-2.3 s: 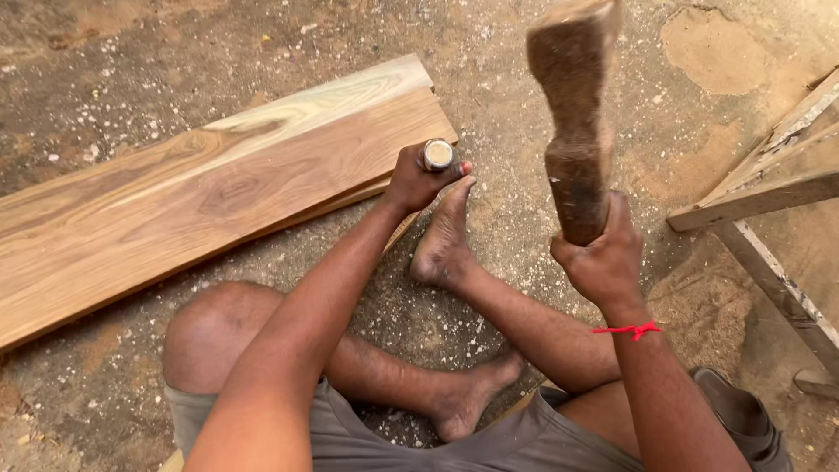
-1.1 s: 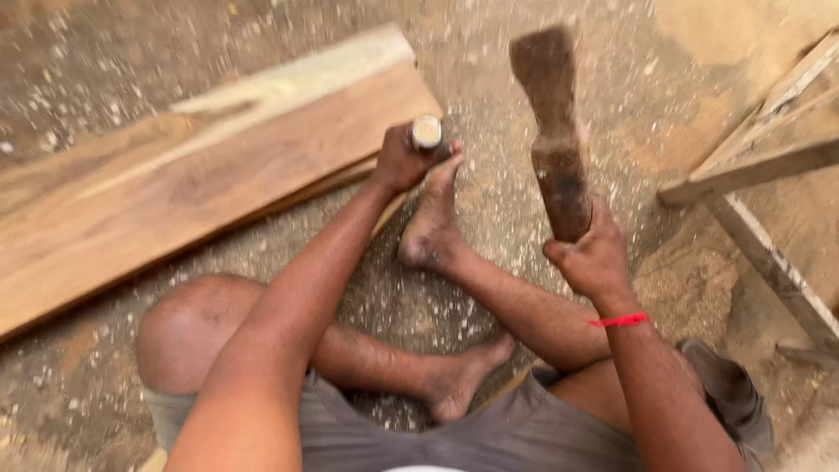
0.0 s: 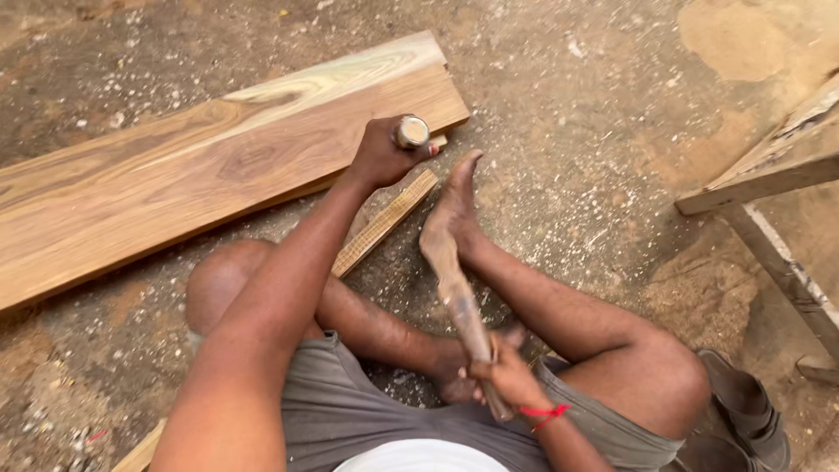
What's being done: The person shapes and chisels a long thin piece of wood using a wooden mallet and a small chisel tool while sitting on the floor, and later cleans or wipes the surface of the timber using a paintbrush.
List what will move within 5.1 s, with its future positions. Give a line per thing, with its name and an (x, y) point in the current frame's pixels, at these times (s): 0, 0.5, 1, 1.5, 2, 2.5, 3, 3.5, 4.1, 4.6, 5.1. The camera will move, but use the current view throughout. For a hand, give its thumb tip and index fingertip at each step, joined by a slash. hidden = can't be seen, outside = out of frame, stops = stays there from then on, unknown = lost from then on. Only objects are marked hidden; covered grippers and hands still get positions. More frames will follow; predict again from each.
wooden mallet: (463, 312) (482, 321) (510, 289) (508, 265) (502, 322) (503, 322) (501, 343) (508, 366) (499, 357) (593, 300) (483, 243)
wood-handled chisel: (409, 138) (379, 206) (477, 133) (416, 169) (424, 199) (423, 204) (437, 218) (474, 204) (450, 239) (445, 234) (434, 243)
long thin notched wood strip: (351, 256) (401, 236) (428, 212) (446, 168) (448, 208) (449, 213) (456, 228) (427, 277) stops
left hand: (431, 151)/(419, 139) (416, 243)/(405, 224) (522, 142)/(508, 129) (459, 168)/(449, 153) (464, 209)/(453, 196) (460, 200)/(458, 193) (470, 222)/(467, 213) (504, 222)/(488, 200) (488, 249)/(462, 242) (474, 245)/(458, 234) (461, 248)/(450, 216)
right hand: (468, 364)/(471, 336) (495, 365)/(487, 322) (575, 135)/(513, 122) (588, 97)/(532, 121) (578, 154)/(491, 159) (583, 162)/(510, 156) (573, 183)/(512, 177) (548, 229)/(510, 222) (509, 412)/(519, 342) (572, 382)/(588, 315) (546, 284)/(552, 226)

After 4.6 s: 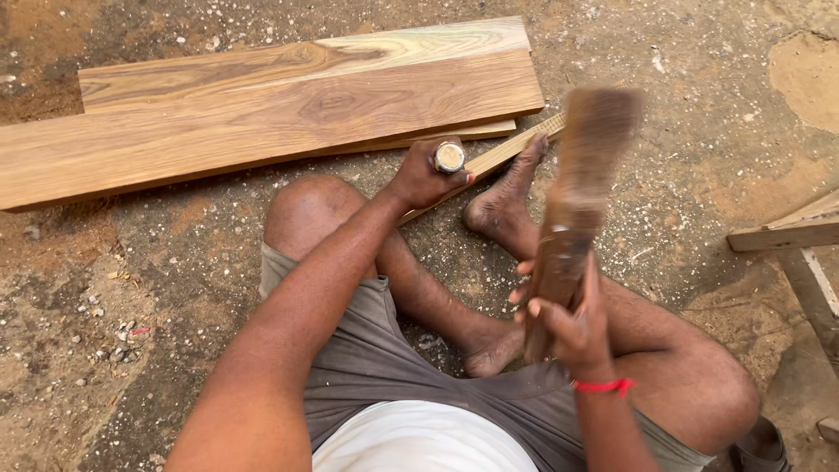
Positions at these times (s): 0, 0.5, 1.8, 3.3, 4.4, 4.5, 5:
wooden mallet: (573, 220) (479, 161) (736, 193) (518, 141) (800, 146) (786, 167) (489, 150)
wood-handled chisel: (446, 161) (433, 167) (446, 158) (434, 161) (453, 146) (439, 137) (443, 153)
left hand: (471, 176)/(458, 164) (459, 178)/(454, 143) (465, 178)/(462, 150) (464, 177)/(457, 155) (486, 164)/(482, 148) (485, 145)/(470, 137) (477, 164)/(472, 139)
right hand: (536, 296)/(565, 238) (532, 214)/(548, 150) (638, 209)/(661, 135) (560, 217)/(581, 177) (681, 174)/(738, 131) (729, 172)/(800, 127) (559, 216)/(565, 186)

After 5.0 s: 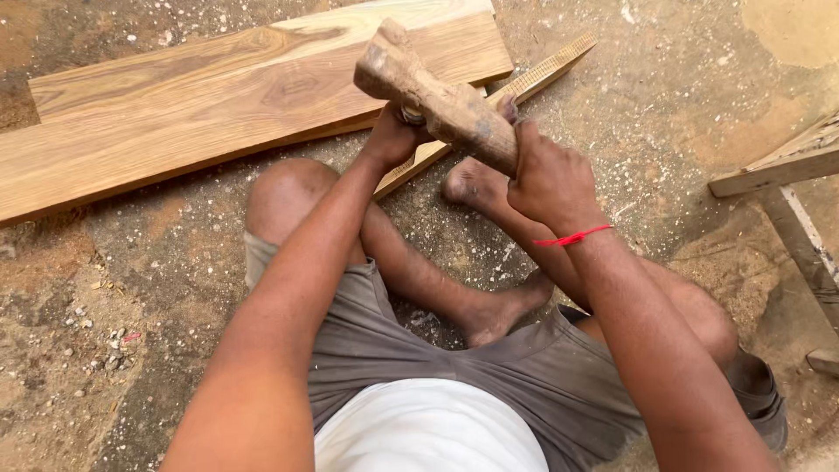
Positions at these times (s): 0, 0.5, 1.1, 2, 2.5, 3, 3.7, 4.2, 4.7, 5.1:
wooden mallet: (452, 111) (465, 80) (600, 36) (788, 45) (609, 65) (500, 85) (600, 83) (481, 106) (644, 79) (506, 84)
wood-handled chisel: (410, 121) (440, 139) (409, 107) (424, 103) (442, 120) (423, 120) (443, 134) (436, 130) (416, 99) (416, 120)
left hand: (444, 128)/(438, 104) (459, 144)/(452, 132) (452, 111)/(433, 116) (466, 105)/(446, 107) (465, 122)/(451, 115) (452, 123)/(445, 117) (466, 145)/(462, 133) (460, 146)/(450, 122) (460, 104)/(444, 104) (451, 119)/(445, 120)
right hand: (527, 169)/(530, 139) (518, 169)/(530, 125) (553, 98)/(590, 60) (607, 88)/(638, 57) (566, 130)/(617, 82) (554, 160)/(563, 118) (573, 141)/(616, 98) (554, 160)/(556, 129) (599, 131)/(636, 89) (560, 168)/(574, 128)

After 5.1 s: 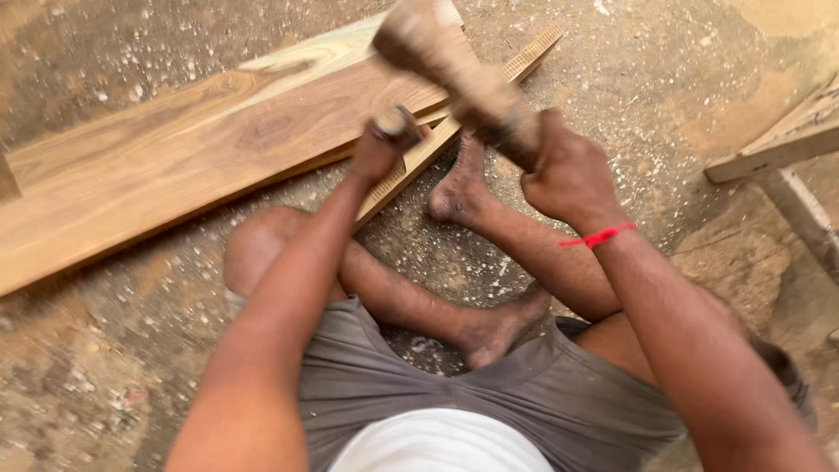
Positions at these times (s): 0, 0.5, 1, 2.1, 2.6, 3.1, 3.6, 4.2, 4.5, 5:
wooden mallet: (472, 89) (749, 28) (561, 84) (477, 83) (684, 55) (649, 56) (543, 75) (507, 59) (675, 47) (505, 84)
wood-handled chisel: (392, 132) (404, 120) (447, 131) (421, 115) (406, 95) (438, 113) (401, 100) (425, 106) (458, 107) (406, 96)
left hand: (426, 127)/(421, 128) (440, 118)/(423, 125) (463, 138)/(458, 120) (447, 119)/(435, 121) (447, 89)/(435, 94) (453, 113)/(445, 99) (443, 96)/(439, 97) (454, 108)/(445, 102) (476, 104)/(463, 94) (439, 98)/(436, 101)
right hand: (535, 167)/(544, 125) (557, 105)/(572, 75) (552, 144)/(582, 96) (557, 154)/(556, 117) (663, 65)/(713, 21) (603, 106)/(640, 53) (575, 139)/(601, 84) (573, 146)/(577, 106) (604, 107)/(647, 51) (564, 153)/(574, 110)

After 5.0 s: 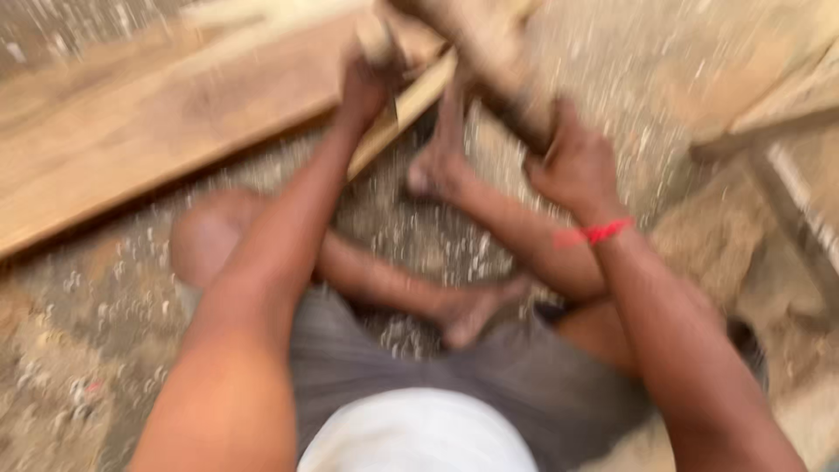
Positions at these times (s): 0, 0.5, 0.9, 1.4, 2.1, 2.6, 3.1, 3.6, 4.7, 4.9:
wooden mallet: (488, 59) (672, 19) (673, 15) (561, 47) (478, 52) (503, 121) (523, 176) (449, 275) (441, 276) (444, 281)
wood-handled chisel: (380, 63) (412, 60) (427, 62) (373, 56) (396, 67) (408, 53) (370, 48) (315, 123) (342, 59) (383, 42)
left hand: (417, 67)/(414, 70) (438, 64)/(430, 54) (447, 55)/(433, 41) (412, 51)/(413, 48) (437, 71)/(425, 70) (441, 55)/(435, 55) (410, 31)/(392, 43) (381, 135)/(352, 128) (385, 71)/(362, 67) (431, 56)/(409, 50)
right hand: (547, 138)/(560, 92) (583, 66)/outside (593, 68)/outside (563, 114)/(595, 50) (538, 137)/(553, 85) (436, 128)/(435, 81) (511, 255)/(514, 230) (452, 325)/(451, 309) (439, 327)/(441, 293) (443, 329)/(445, 295)

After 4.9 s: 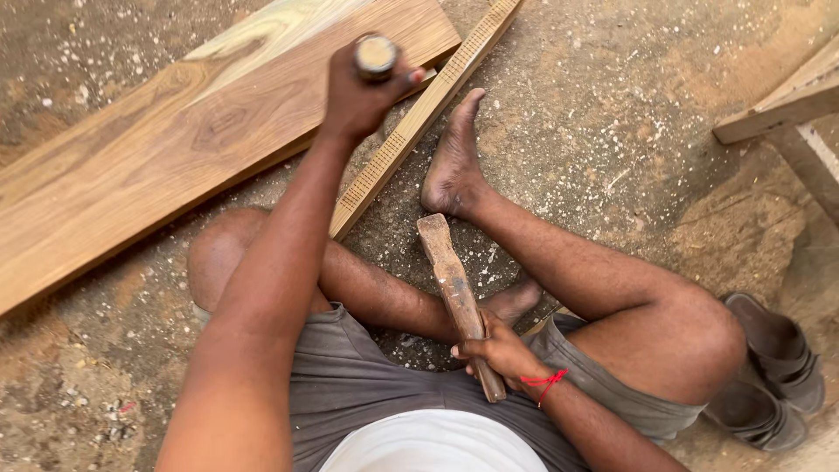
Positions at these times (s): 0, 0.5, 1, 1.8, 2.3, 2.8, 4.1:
wooden mallet: (458, 299) (461, 301) (465, 298) (467, 296) (509, 254) (736, 44) (574, 28)
wood-handled chisel: (374, 63) (414, 64) (419, 61) (422, 63) (415, 65) (421, 75) (451, 80)
left hand: (424, 72)/(401, 68) (459, 68)/(433, 70) (460, 66)/(437, 69) (464, 70)/(439, 69) (456, 70)/(440, 78) (455, 81)/(441, 83) (468, 73)/(459, 68)
right hand: (458, 350)/(460, 313) (462, 358)/(464, 323) (468, 349)/(468, 314) (474, 348)/(472, 312) (508, 320)/(509, 276) (611, 91)/outside (556, 122)/(587, 71)

